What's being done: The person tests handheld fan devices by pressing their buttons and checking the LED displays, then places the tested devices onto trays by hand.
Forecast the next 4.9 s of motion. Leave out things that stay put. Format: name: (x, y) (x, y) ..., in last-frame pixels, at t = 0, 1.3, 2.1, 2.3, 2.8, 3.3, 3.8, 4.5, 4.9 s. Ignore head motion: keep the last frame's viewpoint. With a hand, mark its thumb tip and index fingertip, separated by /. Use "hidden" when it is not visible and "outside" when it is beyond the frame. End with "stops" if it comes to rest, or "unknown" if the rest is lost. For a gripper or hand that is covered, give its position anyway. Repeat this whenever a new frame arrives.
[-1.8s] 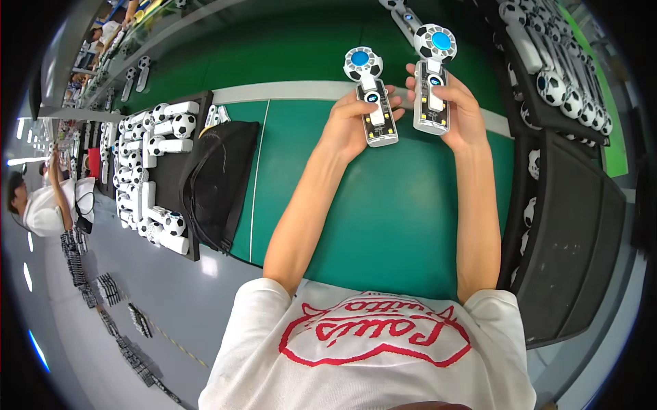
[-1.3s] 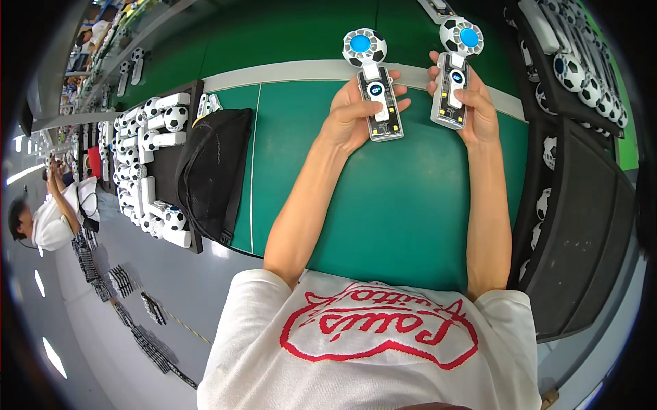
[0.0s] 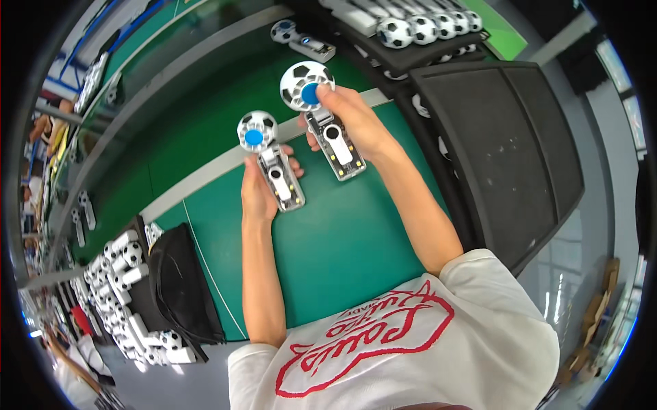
soccer-ball handheld fan: (272, 162) (332, 164) (463, 101) (480, 86) (489, 117) (484, 102) (478, 88) (477, 86) (470, 90)
soccer-ball handheld fan: (324, 121) (498, 78) (521, 93) (521, 93) (499, 86) (485, 71) (484, 72) (485, 73) (490, 76)
soccer-ball handheld fan: (304, 41) (304, 41) (304, 41) (304, 41) (304, 41) (304, 41) (304, 41) (304, 41) (319, 40)
left hand: (250, 156)/(276, 143) (300, 133)/(345, 139) (469, 90)/(465, 67) (498, 91)/(483, 56) (476, 130)/(475, 100) (476, 118)/(468, 89) (468, 112)/(465, 83) (467, 111)/(464, 79) (332, 42)/(310, 41)
right hand: (323, 88)/(304, 103) (503, 76)/(499, 70) (500, 131)/(488, 90) (492, 135)/(479, 107) (510, 90)/(503, 66) (496, 86)/(487, 67) (500, 81)/(489, 66) (499, 101)/(485, 62) (520, 111)/(518, 76)

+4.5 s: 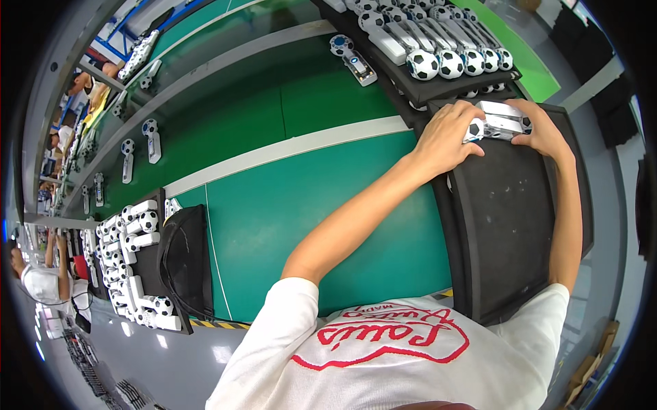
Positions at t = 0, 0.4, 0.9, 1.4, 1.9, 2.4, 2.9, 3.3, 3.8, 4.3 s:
soccer-ball handheld fan: (353, 59) (353, 60) (357, 67) (352, 224) (363, 236) (395, 227) (401, 237) (490, 277) (369, 193) (372, 195)
soccer-ball handheld fan: (152, 140) (152, 140) (152, 140) (152, 140) (177, 126) (182, 120) (236, 239) (137, 314) (279, 206) (285, 204)
left hand: (479, 151)/(480, 118) (364, 65)/(344, 61) (363, 72)/(358, 77) (335, 258)/(329, 211) (192, 122)/(180, 125) (228, 117)/(220, 109) (288, 231)/(272, 224) (118, 329)/(109, 293) (304, 214)/(308, 186) (310, 223)/(311, 186)
right hand: (518, 144)/(510, 103) (536, 158)/(537, 121) (467, 290)/(471, 254) (341, 251)/(338, 221) (355, 267)/(346, 232) (375, 242)/(375, 215) (368, 242)/(382, 224) (496, 271)/(499, 241) (369, 209)/(360, 184) (370, 216)/(364, 184)

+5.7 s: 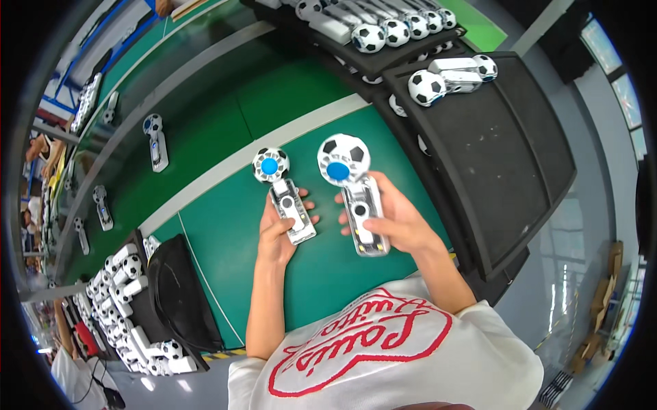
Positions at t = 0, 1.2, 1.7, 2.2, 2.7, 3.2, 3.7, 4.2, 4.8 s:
soccer-ball handheld fan: (355, 197) (474, 94) (480, 101) (481, 102) (477, 96) (472, 94) (472, 92) (477, 88) (477, 88)
soccer-ball handheld fan: (283, 195) hidden (284, 197) (284, 196) (285, 195) (285, 194) (323, 181) (471, 161) (489, 187)
right hand: (363, 224)/(353, 176) (482, 101)/(491, 105) (494, 111)/(483, 87) (495, 107)/(485, 91) (495, 101)/(490, 84) (488, 101)/(482, 82) (497, 98)/(493, 77) (515, 134)/(482, 101) (537, 217)/(514, 127)

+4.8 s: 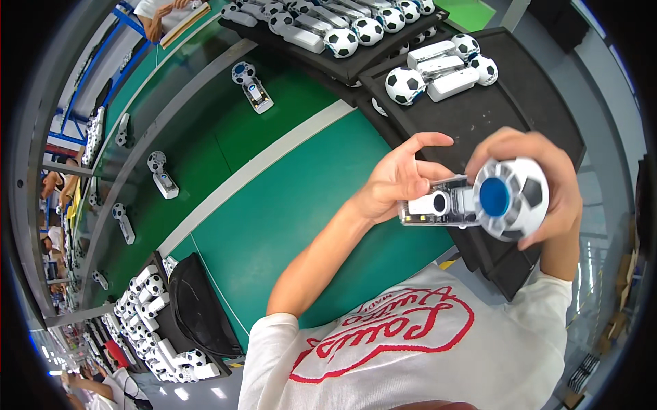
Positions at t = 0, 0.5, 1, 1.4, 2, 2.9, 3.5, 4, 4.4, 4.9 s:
soccer-ball handheld fan: (474, 201) (451, 106) stops
soccer-ball handheld fan: (251, 87) (251, 87) (251, 87) (251, 87) (280, 65) (292, 182) (294, 185) (314, 182) (300, 181) (303, 175)
soccer-ball handheld fan with pale hub: (162, 174) (162, 174) (162, 174) (162, 174) (176, 168) (175, 328) (169, 315) (180, 293) (191, 285) (189, 281)
left hand: (429, 185)/(450, 145) (328, 176)/(330, 169) (323, 182)/(327, 174) (251, 149)/(248, 144) (208, 157)/(211, 154) (236, 225)/(278, 203) (251, 214)/(278, 202) (260, 212)/(260, 199) (283, 226)/(267, 191) (285, 233)/(271, 190)
right hand: (520, 248)/(490, 136) (447, 131)/(437, 87) (468, 116)/(442, 91) (457, 108)/(433, 84) (289, 80)/(291, 74) (306, 154)/(291, 180) (309, 162)/(304, 177) (315, 166)/(313, 156) (316, 182)/(299, 155) (322, 180)/(303, 146)

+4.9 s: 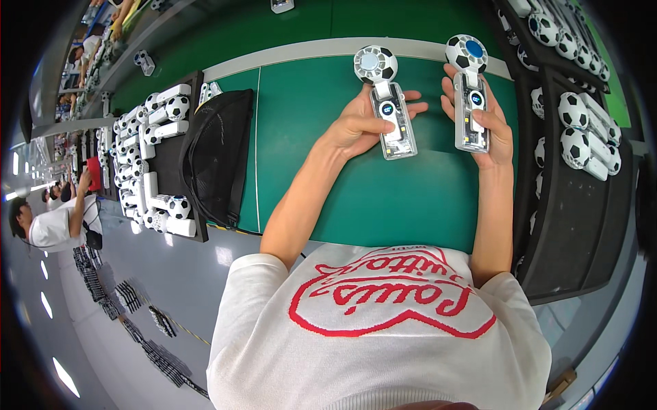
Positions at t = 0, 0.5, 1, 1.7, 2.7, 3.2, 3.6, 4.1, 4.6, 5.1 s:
soccer-ball handheld fan: (470, 94) (473, 94) (463, 91) (465, 83) (594, 187) (597, 187) (601, 191) stops
soccer-ball handheld fan with pale hub: (387, 101) (391, 104) (393, 106) (399, 108) (406, 110) (429, 126) (548, 267) (588, 225) (579, 207) (578, 213)
left hand: (395, 129)/(397, 78) (398, 134)/(397, 79) (402, 139)/(398, 77) (412, 148)/(418, 98) (408, 146)/(405, 94) (430, 162)/(439, 115) (516, 281)/(556, 257) (260, 380)/(195, 391) (134, 341)/(96, 395) (136, 324)/(148, 354)
right hand: (473, 112)/(462, 68) (477, 116)/(469, 65) (451, 119)/(476, 58) (457, 107)/(485, 69) (604, 189)/(611, 197) (610, 204)/(619, 202) (550, 291)/(582, 217) (570, 225)/(589, 205) (578, 230)/(585, 195) (574, 238)/(589, 193)

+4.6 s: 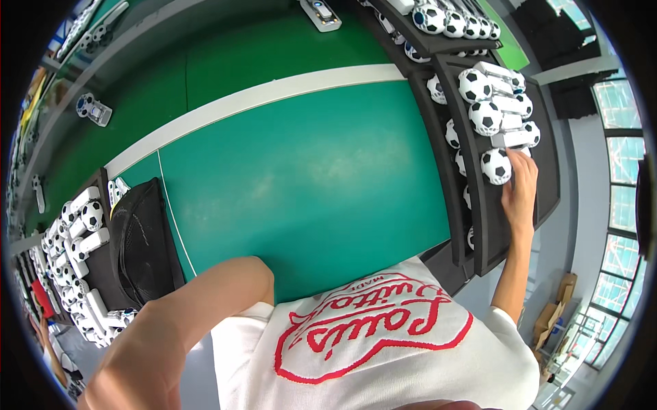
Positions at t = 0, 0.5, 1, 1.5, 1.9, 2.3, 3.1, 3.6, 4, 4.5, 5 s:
soccer-ball handheld fan: (319, 12) (319, 12) (319, 12) (319, 12) (319, 12) (319, 12) (349, 29) (423, 172) (595, 295) (389, 118) (364, 136)
soccer-ball handheld fan: (94, 110) (94, 110) (94, 110) (94, 110) (94, 110) (94, 110) (175, 53) (203, 102) outside (271, 131) (290, 144)
right hand: (511, 180)/(507, 151) (511, 189)/(511, 148) (518, 181)/(517, 150) (523, 170)/(527, 147) (517, 185)/(526, 164) (391, 146)/(395, 113) (361, 34)/(331, 24) (383, 152)/(387, 141) (571, 263)/(565, 261) (383, 101)/(362, 90) (364, 145)/(340, 111)

